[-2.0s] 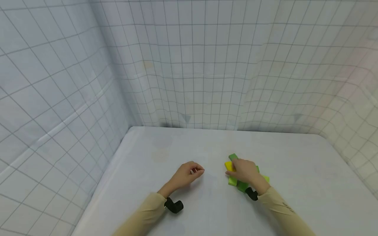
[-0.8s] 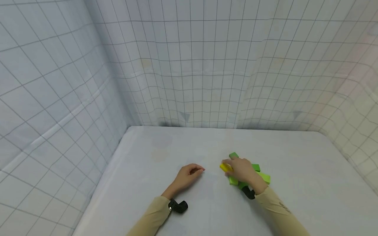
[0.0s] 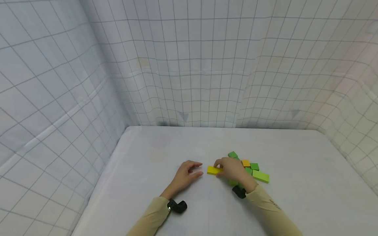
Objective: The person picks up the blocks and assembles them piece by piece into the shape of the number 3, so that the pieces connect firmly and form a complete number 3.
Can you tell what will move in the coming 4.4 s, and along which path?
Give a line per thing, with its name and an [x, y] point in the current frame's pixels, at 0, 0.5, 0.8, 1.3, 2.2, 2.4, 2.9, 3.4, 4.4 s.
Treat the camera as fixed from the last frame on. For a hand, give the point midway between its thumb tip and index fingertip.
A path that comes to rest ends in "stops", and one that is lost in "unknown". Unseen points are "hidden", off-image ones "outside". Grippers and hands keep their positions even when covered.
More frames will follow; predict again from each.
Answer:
light green square block: hidden hidden hidden hidden [233, 180] [233, 179] [233, 180] [226, 177] [220, 175]
right hand: [209, 172] [205, 174] [204, 175] [203, 174] [224, 177] [225, 180] [228, 183] [219, 179] [210, 176]

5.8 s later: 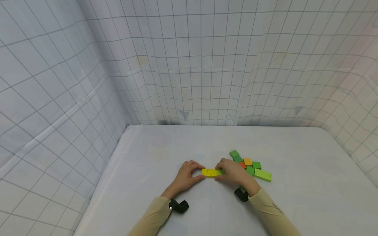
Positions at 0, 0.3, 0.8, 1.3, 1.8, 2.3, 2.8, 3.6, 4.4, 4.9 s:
green square block: [234, 153] [234, 153] [234, 154] [234, 154] [228, 155] [221, 160] [223, 163] [224, 165] stops
right hand: [209, 175] [209, 175] [218, 163] [229, 157] [225, 158] [216, 161] [218, 164] [220, 166] stops

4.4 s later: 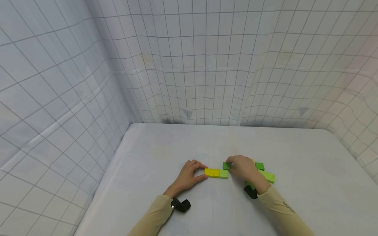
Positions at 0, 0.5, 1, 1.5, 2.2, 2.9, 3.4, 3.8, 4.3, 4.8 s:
long green rectangular block: [249, 184] [249, 184] [249, 184] [249, 184] [251, 183] [253, 182] [258, 179] stops
right hand: [222, 167] [224, 165] [222, 168] [226, 165] [238, 181] [242, 186] [247, 184] [242, 176] [236, 169] [237, 169]

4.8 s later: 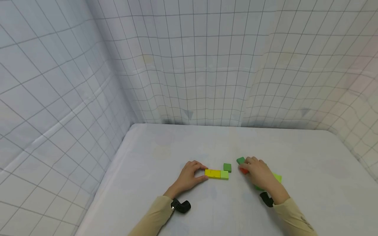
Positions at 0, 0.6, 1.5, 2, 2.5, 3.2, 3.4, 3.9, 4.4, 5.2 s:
red-orange square block: [244, 170] [242, 175] [233, 187] [229, 184] stops
dark green square block: [241, 161] [241, 161] [241, 161] [241, 161] [241, 161] [241, 161] [241, 161] [241, 160] [241, 160] [240, 171]
right hand: [238, 170] [237, 174] [227, 187] [224, 186] [223, 185] [224, 185] [228, 180] [235, 166] [235, 161] [235, 171]

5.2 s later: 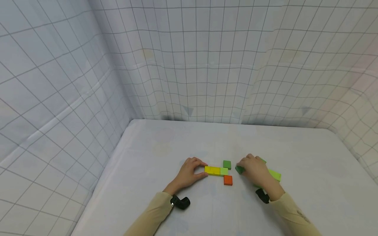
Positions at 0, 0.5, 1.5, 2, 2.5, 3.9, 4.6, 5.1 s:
dark green square block: [240, 169] [241, 182] [231, 191] stops
long green rectangular block: [259, 177] [259, 177] [259, 177] [259, 177] [259, 177] [259, 179] [260, 180] [254, 193]
right hand: [234, 169] [237, 183] [227, 196] [226, 195] [225, 195] [255, 179] [255, 186] [248, 198]

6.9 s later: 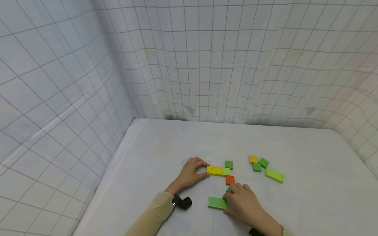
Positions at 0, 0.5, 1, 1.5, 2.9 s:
long green rectangular block: [218, 203] [216, 195] stops
right hand: [218, 207] [215, 198] stops

